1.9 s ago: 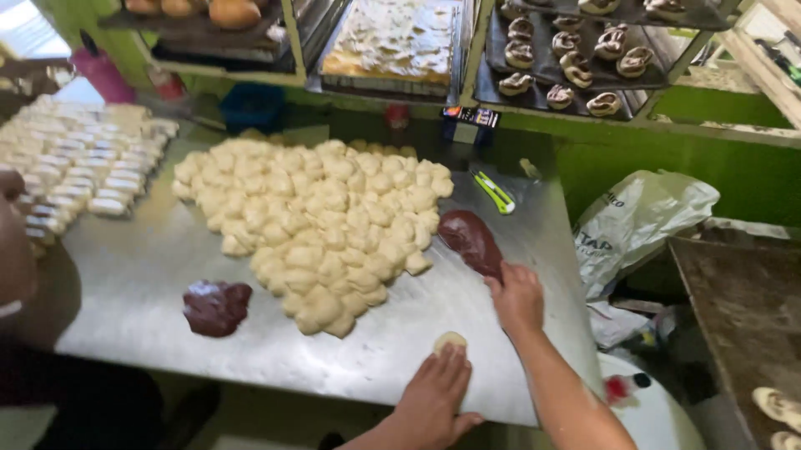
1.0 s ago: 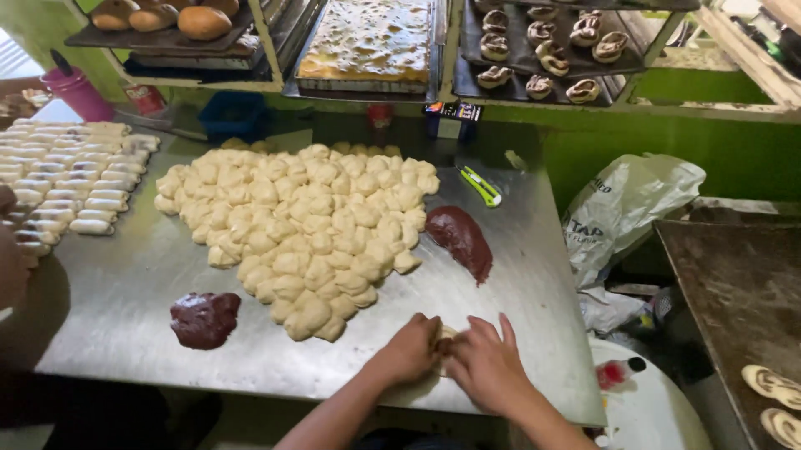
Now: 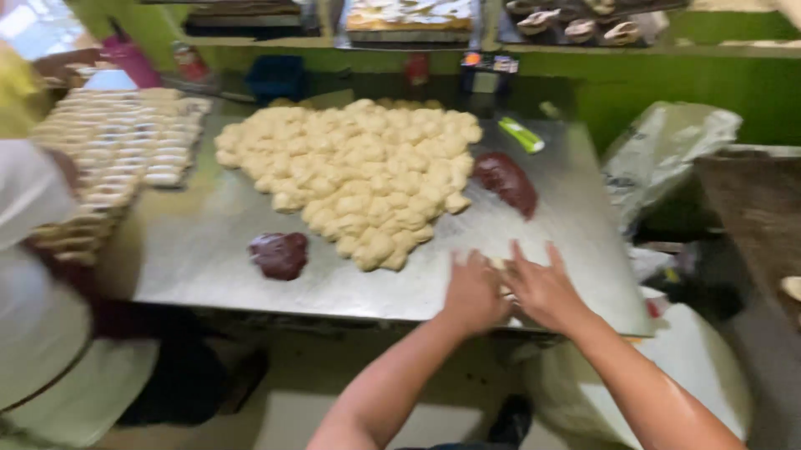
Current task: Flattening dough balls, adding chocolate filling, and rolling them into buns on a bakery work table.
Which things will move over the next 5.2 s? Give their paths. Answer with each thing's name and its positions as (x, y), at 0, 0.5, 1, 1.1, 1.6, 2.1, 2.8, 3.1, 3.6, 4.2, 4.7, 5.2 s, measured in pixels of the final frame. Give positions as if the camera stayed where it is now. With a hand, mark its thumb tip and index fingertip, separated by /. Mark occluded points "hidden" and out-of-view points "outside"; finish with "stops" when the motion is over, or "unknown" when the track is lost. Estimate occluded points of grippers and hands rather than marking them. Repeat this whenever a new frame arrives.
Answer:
green utility knife: (521, 134) (521, 134) (521, 134) (521, 134) (521, 134) (521, 134) (555, 190) (581, 247) (578, 259) (595, 261) (535, 299) (536, 310)
pale dough piece: (499, 271) (498, 260) (497, 250) (496, 248) (501, 287) (496, 320) (509, 281) (508, 283) (505, 275) (504, 270) (508, 268) (513, 272)
left hand: (518, 301)/(509, 289) (509, 343)/(517, 284) (498, 300)/(518, 279) (507, 313)/(527, 285) (499, 290)/(495, 267) (488, 328)/(479, 312) (514, 305)/(505, 280) (515, 321)/(503, 279) (512, 301)/(499, 269) (508, 255)/(494, 258) (509, 258)/(509, 260) (508, 257)/(501, 246)
right hand: (508, 285)/(509, 244) (478, 263)/(495, 259) (463, 207)/(464, 180) (466, 196)/(469, 166) (507, 284)/(516, 273) (540, 198)/(544, 176) (582, 206)/(567, 191) (590, 268)/(599, 254) (586, 278)/(595, 262) (600, 281)/(618, 253) (543, 332)/(541, 291) (548, 329)/(537, 296)

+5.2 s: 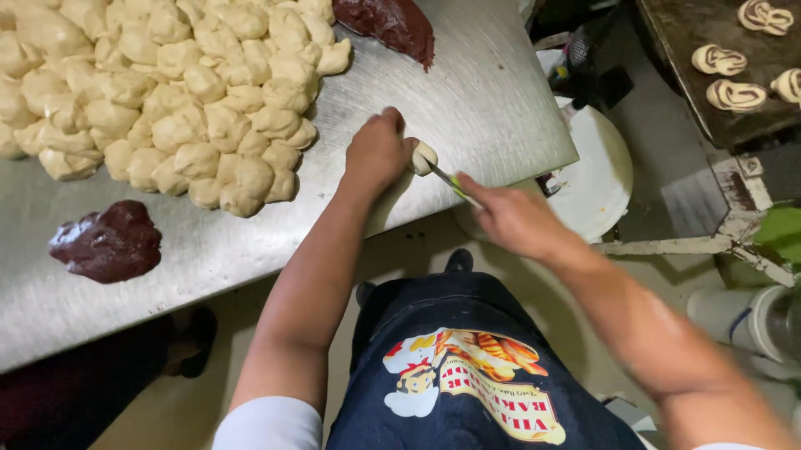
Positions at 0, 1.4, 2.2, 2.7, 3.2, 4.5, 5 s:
green utility knife: (458, 188) (455, 0) stops
long lump of chocolate filling: (390, 21) (390, 21) (390, 21) (370, 14) (376, 39) (425, 166) (480, 129)
pale dough piece: (423, 157) (701, 70) hidden hidden hidden hidden (709, 39)
pale dough piece: hidden hidden outside (354, 75) (357, 172) (360, 165) (360, 165)
left hand: (413, 142)/(399, 129) (503, 149)/(468, 116) outside (356, 29)/(356, 44) (384, 189)/(372, 168) (471, 174)/(475, 143) (483, 140)/(450, 105)
right hand: (479, 211)/(458, 179) (696, 83)/(695, 76) unknown

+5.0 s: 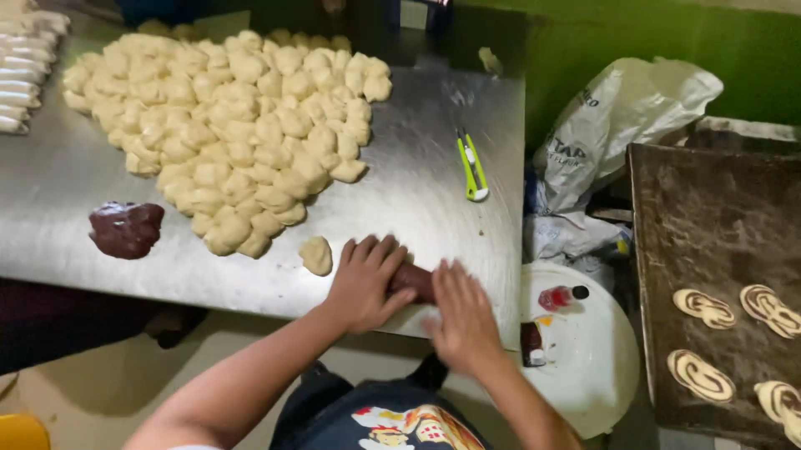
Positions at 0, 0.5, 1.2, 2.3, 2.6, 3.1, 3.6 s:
long lump of chocolate filling: (417, 283) (428, 242) (424, 168) stops
pale dough piece: (315, 255) (315, 255) hidden (359, 268) (380, 273) (372, 283) (364, 283)
small pinch of chocolate filling: hidden hidden hidden (381, 249) (375, 267) hidden hidden
left hand: (415, 293)/(406, 250) (416, 241)/(429, 188) (314, 262)/(323, 250) (353, 273)/(358, 241) (379, 269)/(375, 255) (360, 304)/(351, 267) (359, 360)/(361, 307)
right hand: (425, 317)/(436, 269) (443, 283)/(465, 244) (445, 233)/(464, 209) (370, 272)/(387, 242) (384, 278)/(399, 244) (376, 310)/(397, 265) (353, 348)/(361, 313)

